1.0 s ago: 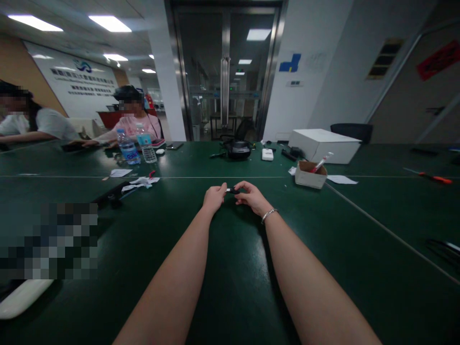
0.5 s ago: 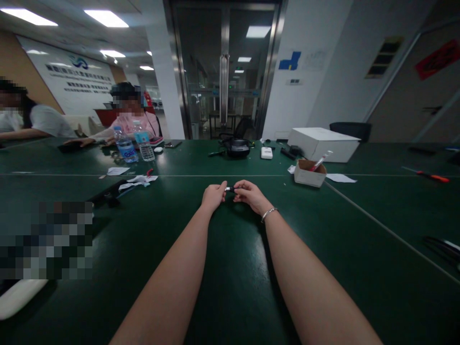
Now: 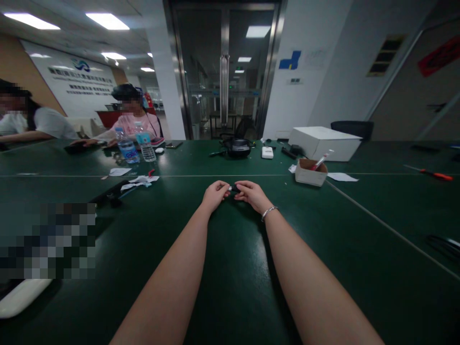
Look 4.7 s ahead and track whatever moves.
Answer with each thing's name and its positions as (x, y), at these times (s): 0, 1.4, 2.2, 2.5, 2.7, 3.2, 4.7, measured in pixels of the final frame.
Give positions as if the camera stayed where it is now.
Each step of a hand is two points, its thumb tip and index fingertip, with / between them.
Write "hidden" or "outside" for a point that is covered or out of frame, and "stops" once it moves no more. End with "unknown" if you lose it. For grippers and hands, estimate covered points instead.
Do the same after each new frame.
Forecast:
left hand: (230, 185)/(229, 187) (221, 179)/(223, 186) (231, 185)/(228, 192) (233, 187)/(229, 190) (234, 189)/(229, 189) (232, 187)/(228, 193) (227, 186)/(227, 186)

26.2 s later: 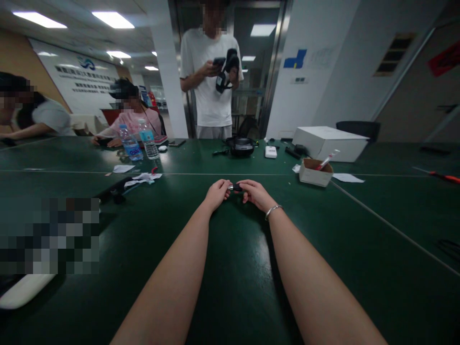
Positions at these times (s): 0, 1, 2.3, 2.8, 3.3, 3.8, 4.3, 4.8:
left hand: (230, 183)/(232, 185) (230, 183)/(231, 183) (232, 185)/(233, 181) (233, 186)/(232, 183) (233, 186)/(231, 186) (231, 184)/(230, 187) (232, 185)/(231, 190) (230, 181)/(229, 194)

